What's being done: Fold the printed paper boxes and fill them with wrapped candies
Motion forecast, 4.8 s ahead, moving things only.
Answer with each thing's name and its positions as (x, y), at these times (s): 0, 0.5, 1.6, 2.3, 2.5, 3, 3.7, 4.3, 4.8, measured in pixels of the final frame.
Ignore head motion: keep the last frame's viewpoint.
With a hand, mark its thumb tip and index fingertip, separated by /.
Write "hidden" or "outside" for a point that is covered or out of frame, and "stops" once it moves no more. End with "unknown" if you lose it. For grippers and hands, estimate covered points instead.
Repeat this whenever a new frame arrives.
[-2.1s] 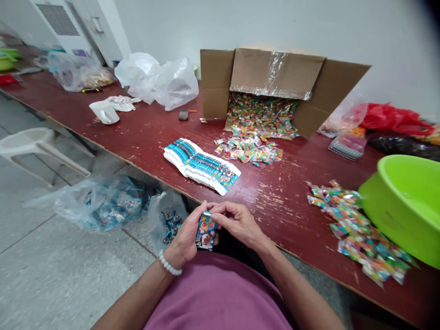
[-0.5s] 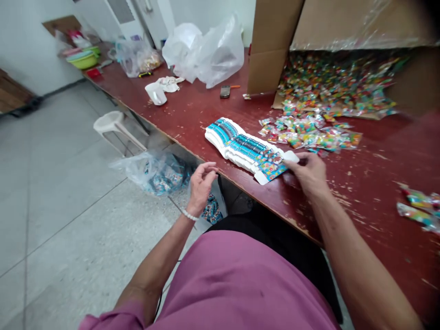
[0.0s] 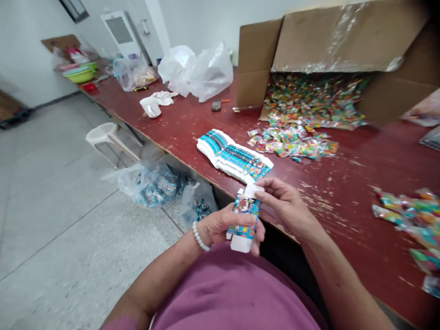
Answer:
blue printed paper box: (245, 216) (242, 210) (244, 214) (244, 218) (244, 219) (245, 214) (228, 224) (238, 210) (242, 220)
green and orange wrapped candy: hidden hidden hidden hidden hidden hidden hidden (260, 194) (253, 207)
left hand: (259, 222)/(265, 236) (263, 213)/(258, 211) (248, 201)/(241, 192) (239, 191)/(252, 192) (244, 194)/(253, 193) (244, 189)/(253, 191) (229, 220)/(226, 217) (242, 216)/(243, 206) (245, 226)/(253, 213)
right hand: (256, 193)/(256, 189) (248, 198)/(246, 202) (254, 198)/(251, 199) (250, 201)/(252, 206) (250, 202)/(253, 209) (251, 198)/(244, 201) (279, 154)/(279, 146) (265, 193)/(261, 190) (261, 209)/(258, 189)

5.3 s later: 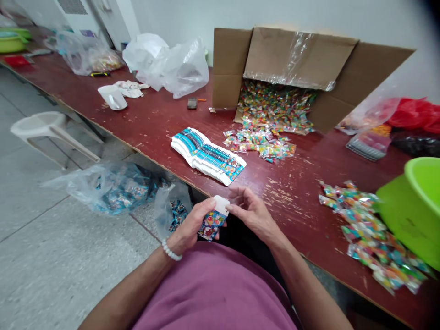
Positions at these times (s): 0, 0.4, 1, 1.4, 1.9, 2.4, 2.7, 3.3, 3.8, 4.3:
blue printed paper box: hidden hidden hidden hidden hidden (232, 169) (232, 169) (229, 174) (224, 185) (223, 193)
left hand: (217, 200)/(225, 205) (215, 197)/(223, 201) (211, 196)/(222, 197) (215, 198)/(225, 198) (215, 207)/(224, 199) (169, 187)/(172, 184) (192, 178)/(190, 169) (226, 179)/(221, 160) (222, 176)/(220, 162) (230, 188)/(237, 190)
right hand: (226, 206)/(227, 194) (224, 205)/(219, 207) (221, 209)/(219, 210) (215, 213)/(215, 208) (213, 222)/(211, 212) (217, 225)/(222, 201) (228, 188)/(231, 178) (247, 162)/(250, 164) (220, 192)/(228, 183) (240, 182)/(239, 178)

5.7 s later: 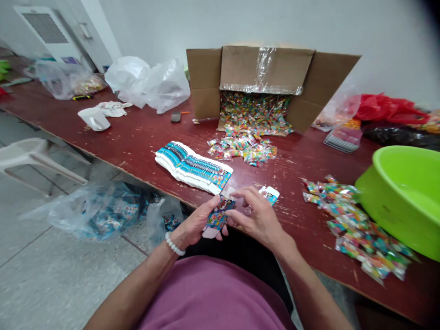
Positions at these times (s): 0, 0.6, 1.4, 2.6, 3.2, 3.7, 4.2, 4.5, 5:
blue printed paper box: (219, 216) (214, 213) (220, 221) (221, 220) (216, 230) (210, 229) (209, 229) (209, 228) (184, 254)
blue printed paper box: hidden (238, 210) (254, 199) stops
left hand: (219, 195)/(232, 209) (212, 193)/(230, 208) (225, 228)/(237, 226) (225, 220)/(217, 201) (218, 216)/(217, 215) (212, 200)/(224, 203) (213, 200)/(225, 204) (213, 207)/(219, 205) (184, 257)/(182, 249)
right hand: (231, 209)/(234, 198) (251, 199)/(255, 203) (224, 218)/(225, 207) (230, 206)/(228, 205) (224, 211)/(225, 204) (222, 213)/(221, 218) (218, 213)/(218, 217) (224, 206)/(216, 203) (252, 160)/(256, 157)

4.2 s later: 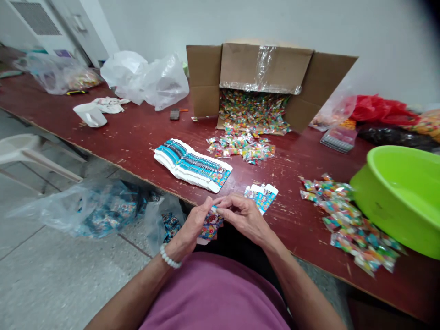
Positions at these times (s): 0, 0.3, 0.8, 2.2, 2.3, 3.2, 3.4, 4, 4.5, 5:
blue printed paper box: (209, 225) (209, 224) (183, 251) (202, 229) (203, 230) (206, 233) (206, 236) (203, 237) (203, 240) (204, 245)
green wrapped candy: hidden hidden (252, 155) (207, 215) (208, 217) (209, 218) (209, 221) hidden hidden hidden
left hand: (212, 196)/(224, 201) (213, 203)/(218, 202) (183, 253)/(181, 246) (200, 205)/(214, 218) (201, 205)/(215, 218) (204, 206)/(218, 216) (208, 210)/(220, 215) (207, 214)/(214, 214) (210, 212)/(217, 209) (211, 223)/(224, 216)
right hand: (217, 209)/(218, 213) (223, 203)/(216, 200) (250, 158)/(254, 155) (212, 203)/(213, 200) (207, 211)/(211, 205) (214, 205)/(211, 206) (211, 217)/(216, 219) (208, 220)/(208, 214) (208, 226)/(209, 222) (211, 234)/(211, 234)

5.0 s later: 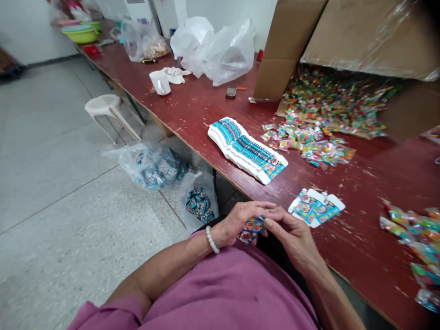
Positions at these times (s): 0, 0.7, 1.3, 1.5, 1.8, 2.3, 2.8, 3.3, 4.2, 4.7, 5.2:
blue printed paper box: (307, 204) (307, 206) (311, 203) (303, 224) (293, 224) (289, 221) (278, 227) (278, 229) (276, 206) (272, 221) (265, 217)
left hand: (266, 210)/(277, 207) (207, 179)/(204, 172) (276, 201)/(280, 185) (311, 226)/(312, 221) (306, 246)/(305, 244) (305, 252)/(301, 247) (288, 251)/(287, 251) (293, 255)/(284, 246) (281, 209)/(271, 184) (280, 212)/(276, 204) (268, 192)/(276, 217)
right hand: (263, 221)/(261, 221) (310, 204)/(319, 190) (309, 202)/(317, 188) (317, 205)/(315, 191) (301, 213)/(304, 197) (290, 219)/(301, 206) (292, 224)/(298, 225) (290, 234)/(296, 232) (290, 205)/(292, 194) (291, 206)/(287, 196) (285, 205)/(279, 208)

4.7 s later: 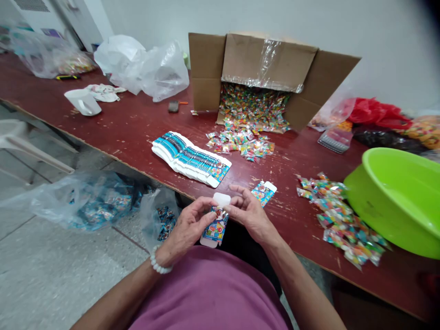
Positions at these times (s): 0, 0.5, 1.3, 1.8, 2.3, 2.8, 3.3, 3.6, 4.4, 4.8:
blue printed paper box: (216, 225) (212, 223) (208, 221) (183, 241) (205, 210) (213, 220) (208, 223) (207, 226) (199, 225) hidden
red wrapped candy: hidden hidden hidden hidden (233, 179) (221, 204) hidden hidden hidden hidden
left hand: (219, 215)/(217, 208) (209, 199)/(222, 219) (212, 206)/(218, 206) (180, 243)/(184, 233) (209, 213)/(211, 206) (219, 225)/(223, 212) (210, 201)/(220, 207) (210, 202)/(217, 210) (204, 199)/(213, 200) (157, 197)/(160, 194)
right hand: (225, 207)/(226, 198) (221, 207)/(220, 210) (227, 187)/(223, 185) (246, 158)/(242, 158) (237, 175)/(238, 172) (223, 196)/(221, 188) (220, 206)/(217, 201) (213, 208)/(211, 207) (205, 220)/(199, 214) (244, 212)/(254, 191)

